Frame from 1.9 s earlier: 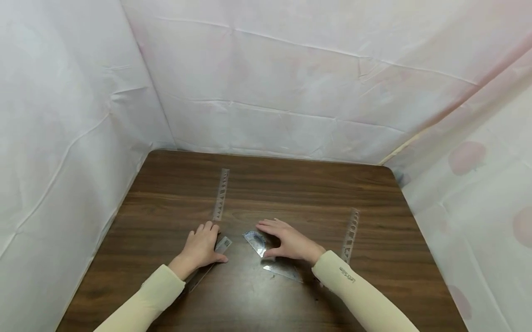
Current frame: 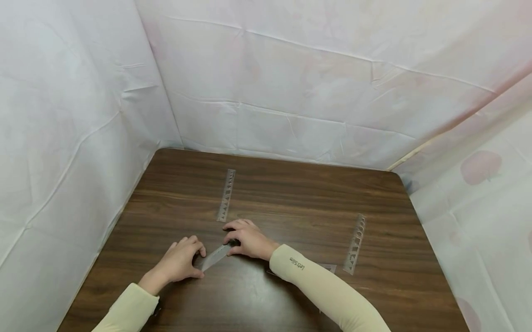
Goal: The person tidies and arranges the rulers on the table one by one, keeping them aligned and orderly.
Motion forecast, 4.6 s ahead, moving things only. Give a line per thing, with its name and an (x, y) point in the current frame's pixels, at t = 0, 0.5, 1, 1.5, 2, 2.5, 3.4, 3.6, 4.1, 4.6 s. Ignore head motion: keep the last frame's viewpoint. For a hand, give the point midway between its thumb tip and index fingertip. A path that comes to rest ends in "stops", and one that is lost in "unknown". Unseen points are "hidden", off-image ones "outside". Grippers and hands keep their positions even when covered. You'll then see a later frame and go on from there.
plain translucent straight ruler: (212, 259) (213, 256) (213, 256) (214, 253) (213, 250) (214, 247) (223, 238) (225, 234) (230, 225) (243, 219)
left hand: (201, 272) (200, 268) (202, 267) (200, 260) (201, 259) (202, 256) (212, 241) (213, 238) (220, 231) (232, 231)
right hand: (222, 252) (225, 252) (226, 254) (225, 249) (225, 247) (226, 241) (238, 226) (239, 225) (245, 219) (258, 207)

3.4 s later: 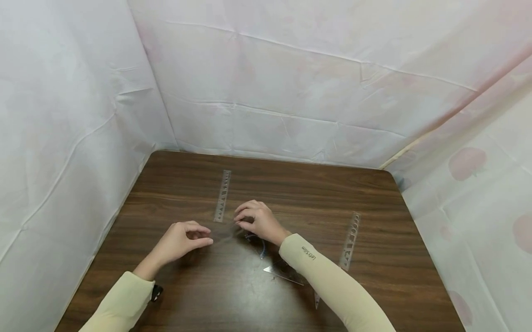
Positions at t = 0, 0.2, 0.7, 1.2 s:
plain translucent straight ruler: (219, 237) (221, 233) (226, 224) (238, 218)
left hand: (208, 240) (209, 236) (216, 230) (227, 230)
right hand: (233, 225) (234, 224) (240, 218) (253, 206)

